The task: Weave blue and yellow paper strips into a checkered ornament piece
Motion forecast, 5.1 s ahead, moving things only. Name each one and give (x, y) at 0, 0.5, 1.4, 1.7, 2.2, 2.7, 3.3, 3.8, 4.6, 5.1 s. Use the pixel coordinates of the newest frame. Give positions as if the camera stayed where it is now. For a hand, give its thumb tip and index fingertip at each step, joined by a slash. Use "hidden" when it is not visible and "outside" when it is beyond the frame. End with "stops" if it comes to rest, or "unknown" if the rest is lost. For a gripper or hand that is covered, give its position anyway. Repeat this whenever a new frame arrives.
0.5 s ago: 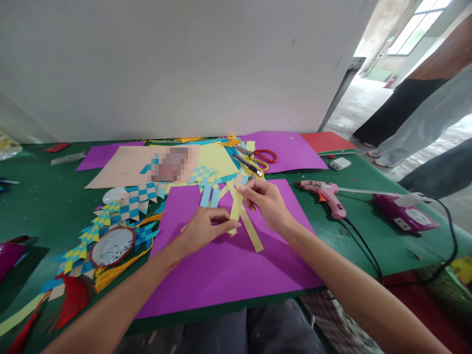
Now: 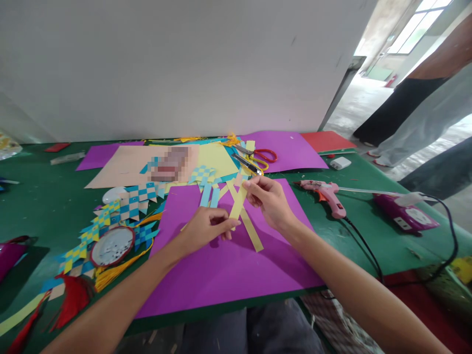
yellow paper strip: (237, 206) (239, 205) (241, 203) (242, 198) (242, 198) (242, 198) (229, 208) (213, 203) (209, 205) (205, 207)
yellow paper strip: (246, 220) (246, 220) (246, 220) (246, 220) (246, 220) (246, 220) (246, 220) (246, 220) (246, 215) (227, 217)
left hand: (239, 221)/(230, 235) (239, 223)/(229, 236) (239, 224)/(230, 239) (238, 218)/(233, 232) (236, 216)/(232, 233) (232, 215)/(230, 235) (229, 207)/(227, 214) (210, 200)/(210, 191) (224, 201)/(224, 189) (207, 186)/(206, 184)
right hand: (245, 182)/(252, 195) (247, 180)/(256, 193) (249, 178)/(257, 190) (255, 174)/(262, 189) (255, 174)/(263, 189) (253, 175)/(263, 189) (235, 189)/(238, 194) (238, 204)/(238, 203) (230, 202)/(228, 184) (224, 213)/(215, 206)

